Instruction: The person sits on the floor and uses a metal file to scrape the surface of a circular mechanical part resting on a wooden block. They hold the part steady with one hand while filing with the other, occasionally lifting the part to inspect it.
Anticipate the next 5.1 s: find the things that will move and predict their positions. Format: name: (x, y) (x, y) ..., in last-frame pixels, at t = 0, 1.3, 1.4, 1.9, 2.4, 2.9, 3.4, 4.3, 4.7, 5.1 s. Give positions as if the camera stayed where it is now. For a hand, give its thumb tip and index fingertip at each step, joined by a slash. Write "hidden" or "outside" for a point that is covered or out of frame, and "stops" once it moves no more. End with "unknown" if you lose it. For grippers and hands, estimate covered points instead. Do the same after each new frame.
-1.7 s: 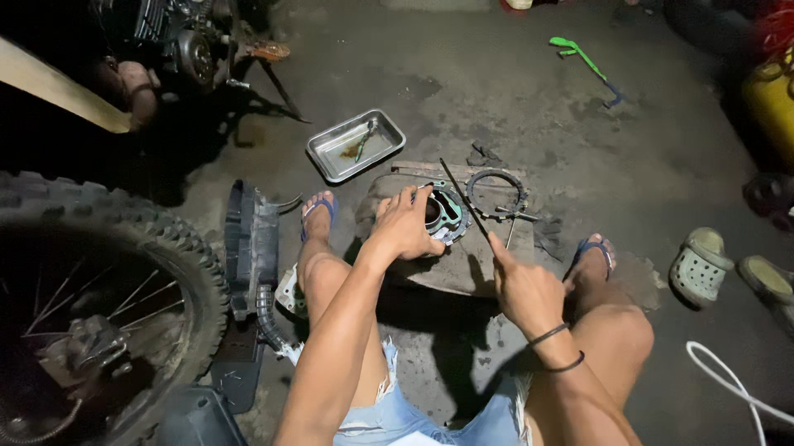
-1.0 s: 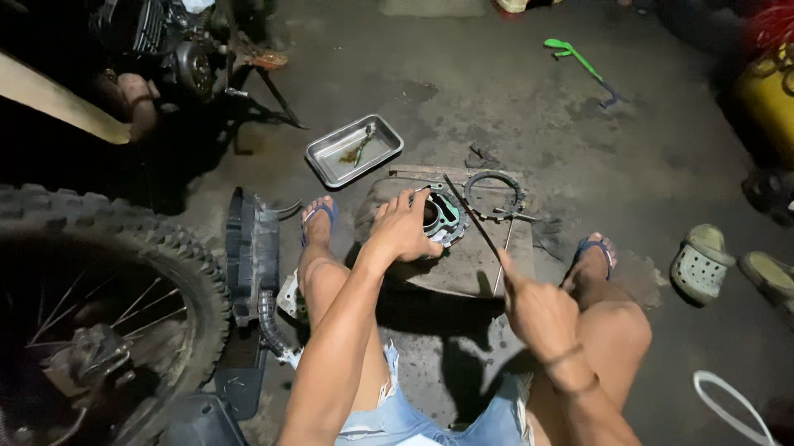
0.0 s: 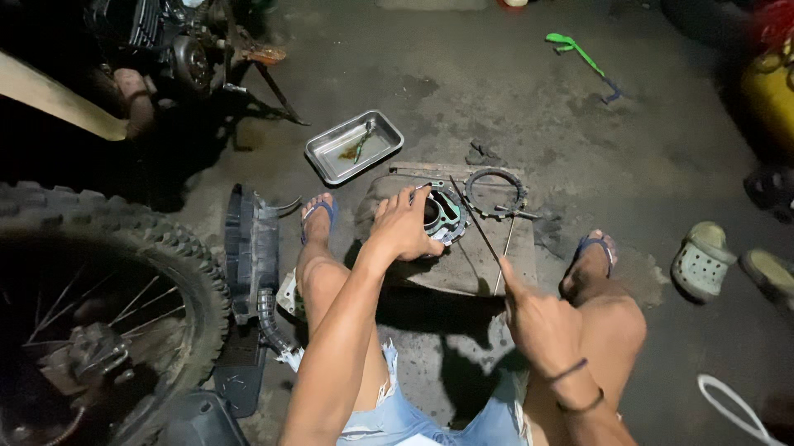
long metal file: (480, 224) (467, 204) (467, 204) (479, 222) (476, 216) (472, 210) (481, 226) (467, 201) (465, 199) (469, 205)
right hand: (510, 296)/(506, 256) (495, 268)/(487, 237) (496, 265)/(486, 236) (508, 295)/(503, 256) (509, 287)/(501, 249) (499, 278)/(491, 243) (509, 300)/(499, 261) (495, 265)/(487, 231) (490, 259)/(482, 230) (500, 274)/(491, 238)

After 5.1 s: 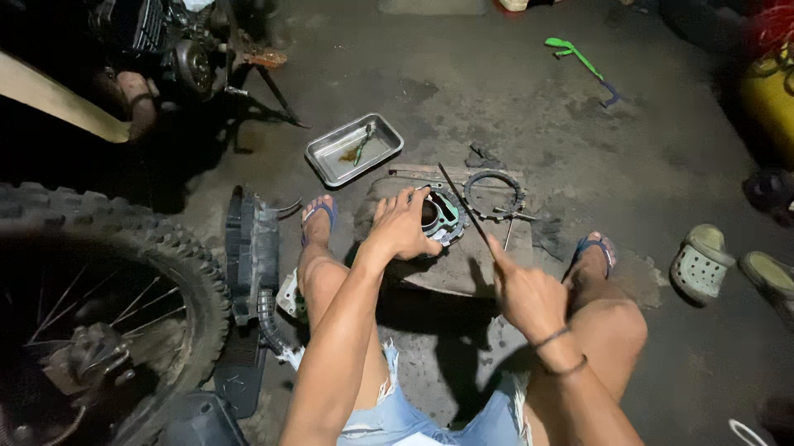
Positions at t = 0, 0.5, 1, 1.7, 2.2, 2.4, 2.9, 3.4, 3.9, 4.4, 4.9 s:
long metal file: (468, 207) (512, 223) (499, 236) (508, 236) (494, 236) (490, 240) (488, 247) (490, 253) (478, 230) (481, 234) (477, 227)
left hand: (440, 251)/(426, 190) (446, 252)/(425, 188) (436, 266)/(419, 175) (458, 255)/(426, 184) (458, 254)/(428, 189) (460, 257)/(429, 188) (463, 252)/(431, 192) (458, 246)/(435, 195) stops
right hand: (498, 276)/(489, 240) (523, 281)/(528, 249) (511, 289)/(513, 264) (525, 296)/(521, 263) (512, 301)/(511, 269) (509, 310)/(506, 273) (516, 323)/(512, 286) (528, 327)/(515, 288) (508, 303)/(501, 262) (514, 310)/(506, 266) (512, 301)/(503, 258)

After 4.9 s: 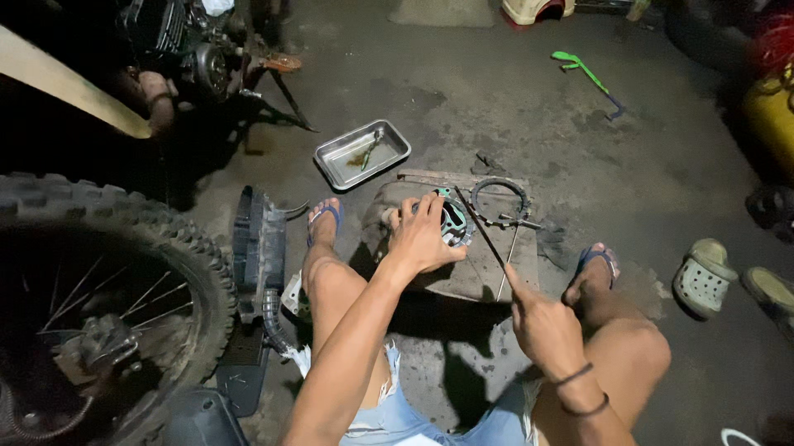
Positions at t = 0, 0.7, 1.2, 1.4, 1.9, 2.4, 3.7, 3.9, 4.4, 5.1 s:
long metal file: (484, 233) (485, 234) (471, 212) (483, 231) (481, 225) (471, 213) (470, 211) (479, 226) (467, 208) (485, 236)
right hand: (517, 306)/(508, 264) (515, 306)/(507, 266) (500, 280)/(490, 244) (519, 302)/(503, 267) (512, 296)/(500, 260) (499, 279)/(496, 241) (501, 277)/(488, 243) (508, 299)/(499, 259) (495, 276)/(486, 239) (517, 311)/(504, 268)

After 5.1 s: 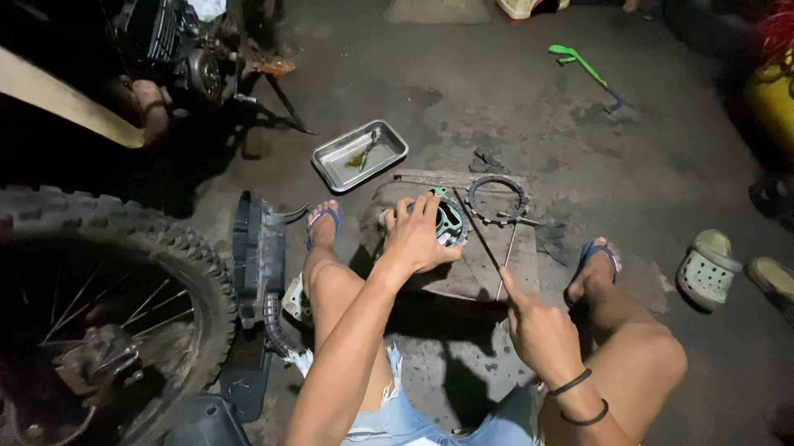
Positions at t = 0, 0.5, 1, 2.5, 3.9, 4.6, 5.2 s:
long metal file: (481, 235) (478, 232) (469, 213) (477, 228) (494, 264) (497, 246) (495, 253)
right hand: (516, 311)/(501, 267) (504, 304)/(499, 262) (499, 281)/(485, 241) (506, 298)/(500, 258) (536, 348)/(522, 303) (527, 318)/(518, 273) (522, 329)/(519, 290)

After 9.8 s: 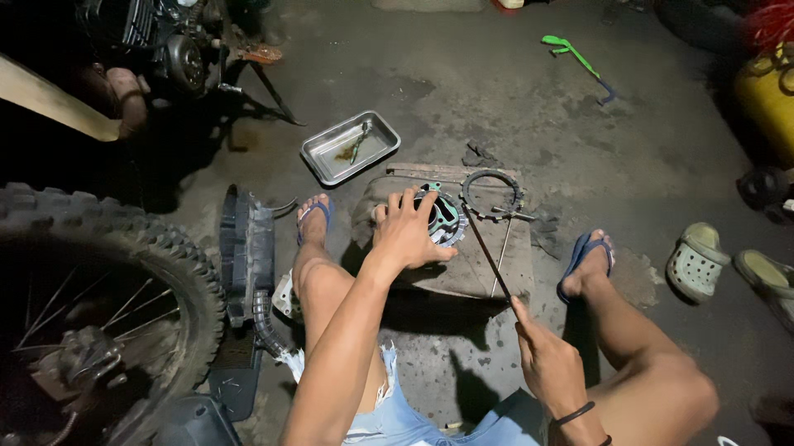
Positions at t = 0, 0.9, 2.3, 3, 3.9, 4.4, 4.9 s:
long metal file: (490, 258) (490, 249) (490, 245) (488, 240) (470, 213) (460, 199) (467, 209)
right hand: (521, 336)/(515, 299) (525, 326)/(520, 285) (528, 320)/(518, 280) (528, 317)/(516, 274) (507, 288)/(492, 247) (499, 266)/(483, 229) (505, 289)/(492, 243)

